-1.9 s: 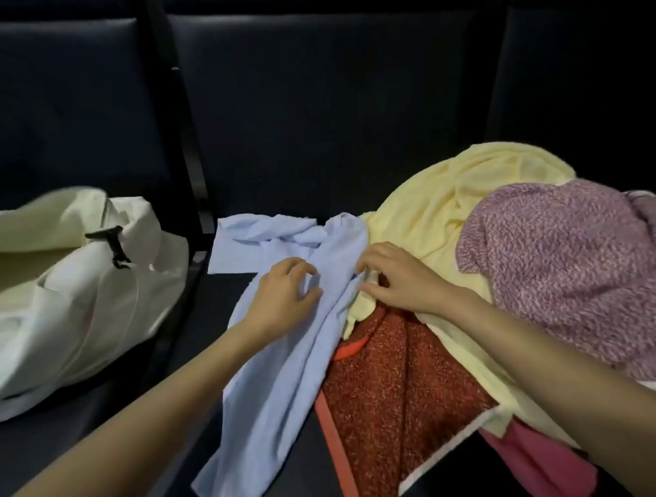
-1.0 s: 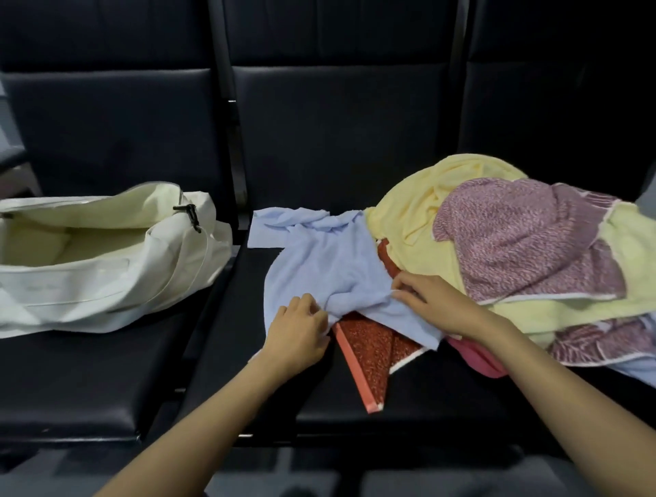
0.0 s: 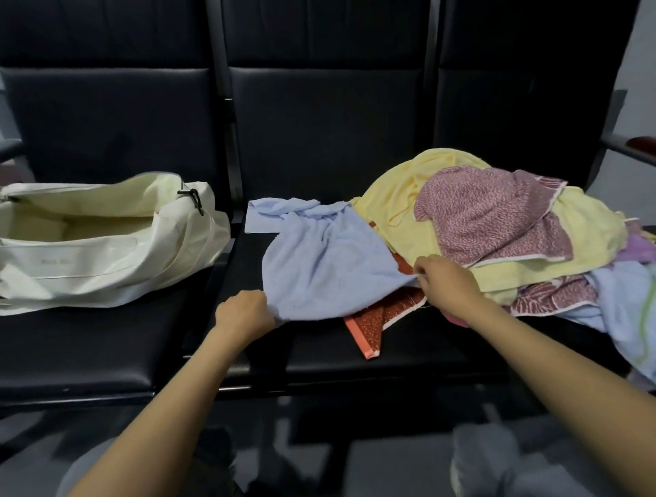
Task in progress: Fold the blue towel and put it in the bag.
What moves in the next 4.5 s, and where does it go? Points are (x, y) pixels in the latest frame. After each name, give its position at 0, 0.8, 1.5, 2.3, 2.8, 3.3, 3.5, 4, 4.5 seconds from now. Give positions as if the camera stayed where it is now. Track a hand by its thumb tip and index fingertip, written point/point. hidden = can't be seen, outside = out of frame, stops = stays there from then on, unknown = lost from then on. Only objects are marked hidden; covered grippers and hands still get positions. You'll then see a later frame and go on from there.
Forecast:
light blue towel: (328, 264) (329, 262) (330, 259) (341, 226) (344, 294) (330, 298) (329, 300) (330, 301) (340, 280)
left hand: (265, 312)/(258, 314) (289, 317)/(285, 312) (287, 282)/(282, 277) (246, 186)/(257, 192) (249, 258)/(252, 268) (250, 278)/(251, 285) (252, 284)/(250, 285) (268, 285)/(261, 288) (258, 254)/(253, 257)
right hand: (422, 273)/(419, 272) (415, 262)/(414, 265) (408, 279)/(404, 279) (458, 175)/(452, 175) (439, 248)/(429, 249) (388, 263)/(390, 265) (389, 268)/(390, 268) (381, 273)/(392, 271) (405, 235)/(404, 236)

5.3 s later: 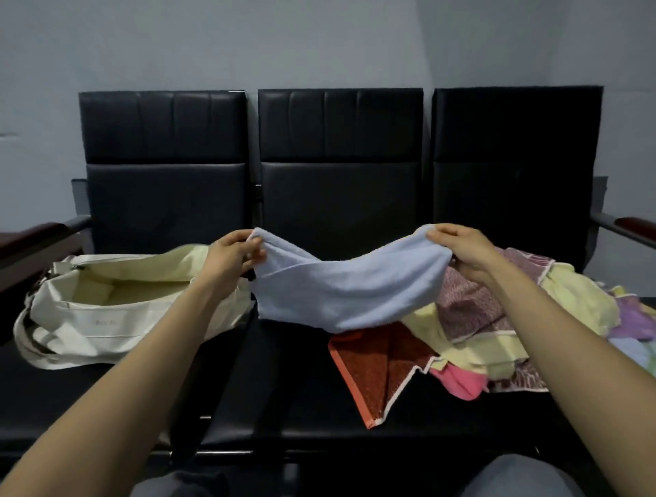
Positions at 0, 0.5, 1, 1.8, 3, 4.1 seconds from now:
light blue towel: (348, 290) (348, 280) (348, 269) (332, 251) (330, 375) (319, 367)
left hand: (260, 240)/(265, 238) (240, 184)/(232, 180) (246, 183)/(244, 165) (238, 158)/(236, 160) (236, 338)/(233, 341) (258, 375)/(241, 372)
right hand: (427, 233)/(422, 231) (454, 166)/(448, 167) (451, 180)/(447, 169) (412, 173)/(413, 178) (402, 322)/(403, 326) (361, 365)/(352, 346)

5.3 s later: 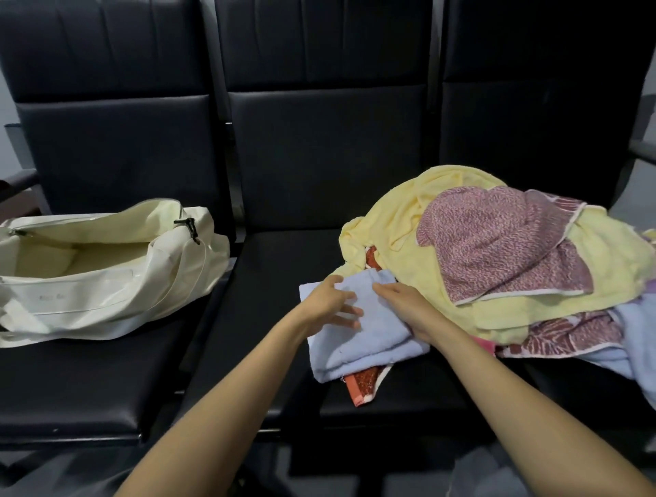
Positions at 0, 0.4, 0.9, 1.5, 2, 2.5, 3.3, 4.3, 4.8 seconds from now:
light blue towel: (363, 328) (366, 324) (370, 321) (356, 272) (334, 294) (338, 284) (214, 256) (123, 260) (90, 261)
left hand: (354, 295)/(343, 279) (320, 315)/(308, 306) (353, 303)/(346, 303) (350, 233)/(352, 235) (299, 264)/(306, 256) (305, 291)/(294, 251) (184, 255)/(166, 242) unknown
right hand: (369, 285)/(373, 289) (404, 295)/(385, 279) (399, 310)/(392, 288) (381, 267)/(361, 279) (368, 283)/(364, 257) (377, 287)/(364, 257) (256, 238)/(272, 221) unknown

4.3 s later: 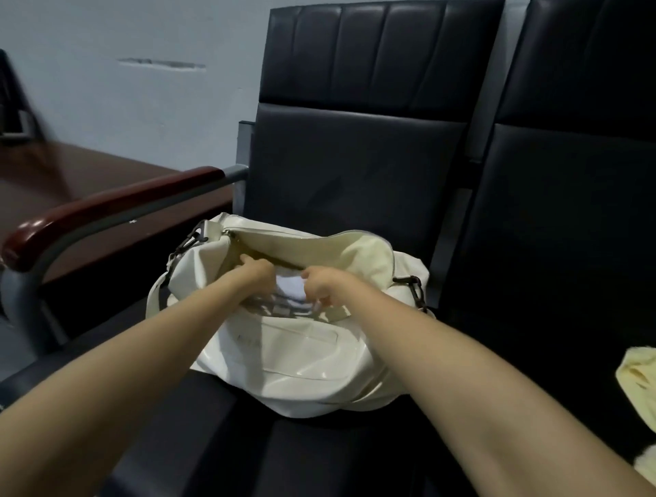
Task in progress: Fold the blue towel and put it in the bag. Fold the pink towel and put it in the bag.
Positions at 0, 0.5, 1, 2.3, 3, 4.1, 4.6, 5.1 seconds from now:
light blue towel: (326, 302) (285, 287) (302, 283) hidden (267, 268) stops
pink speckled towel: hidden hidden hidden outside outside (513, 405) (504, 416) (536, 325)

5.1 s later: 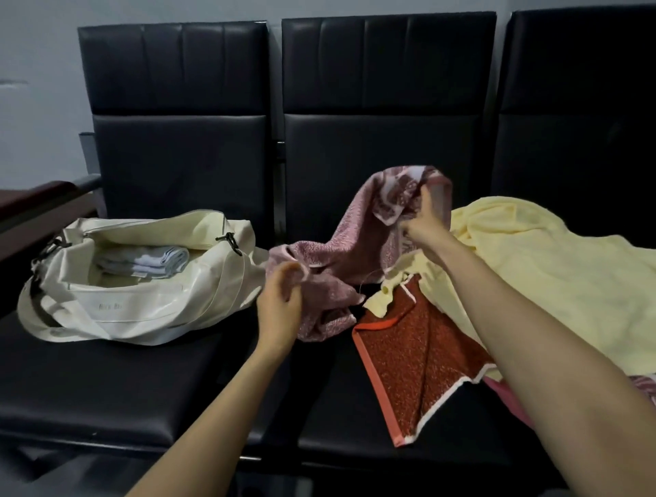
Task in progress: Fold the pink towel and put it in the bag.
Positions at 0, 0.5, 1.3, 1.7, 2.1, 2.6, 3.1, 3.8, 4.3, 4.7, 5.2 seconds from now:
pink speckled towel: (354, 249) (355, 283) (351, 274) (347, 277) (346, 288) (348, 300) (366, 307) (399, 247) (397, 318) (397, 365) (401, 356)
left hand: (297, 286)/(300, 263) (317, 330)/(321, 323) (309, 293)/(322, 295) (294, 301)/(301, 301) (293, 344)/(262, 319) (301, 380)/(305, 358) (287, 319)/(288, 317) (266, 157)/(265, 150) (283, 240)/(282, 237) (306, 345)/(298, 351) (336, 336)/(340, 337)
right hand: (395, 225)/(413, 188) (365, 331)/(371, 320) (349, 343)/(351, 315) (359, 310)/(353, 295) (364, 316)/(371, 313) (420, 342)/(419, 343) (450, 310)/(448, 320) (637, 168)/(606, 154) (566, 221)/(554, 216) (479, 328)/(473, 335) (472, 311)/(466, 309)

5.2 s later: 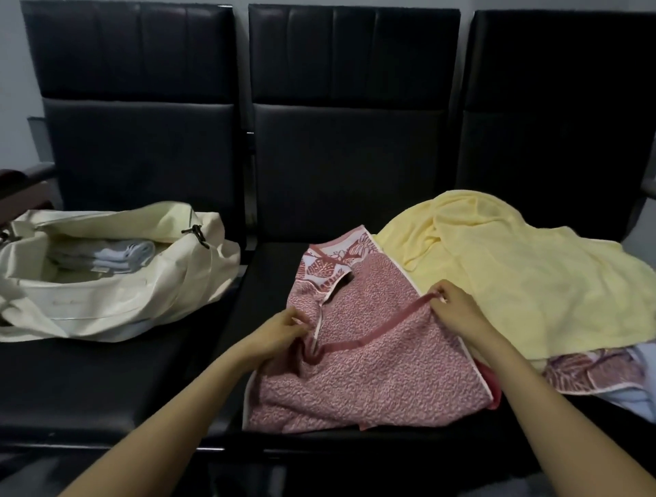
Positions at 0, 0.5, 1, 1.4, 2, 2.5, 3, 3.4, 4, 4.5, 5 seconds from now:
pink speckled towel: (367, 343) (367, 344) (352, 341) (349, 303) (366, 272) (367, 275) (364, 269) (344, 266) (356, 240) (348, 229) (357, 240)
left hand: (304, 327)/(308, 327) (312, 330)/(299, 334) (255, 304)/(263, 310) (230, 231)/(235, 240) (210, 144)/(200, 120) (229, 156)/(214, 95) (230, 147)/(233, 125) (204, 127)/(204, 130) (187, 78)/(192, 70) (215, 104)/(220, 98) (184, 88)/(179, 61)
right hand: (432, 299)/(427, 298) (414, 311)/(423, 305) (416, 286)/(420, 290) (445, 225)/(448, 226) (529, 92)/(527, 100) (510, 124)/(521, 76) (512, 138)/(505, 127) (500, 171)/(493, 154) (536, 87)/(522, 92) (502, 104)/(505, 95) (549, 84)/(555, 73)

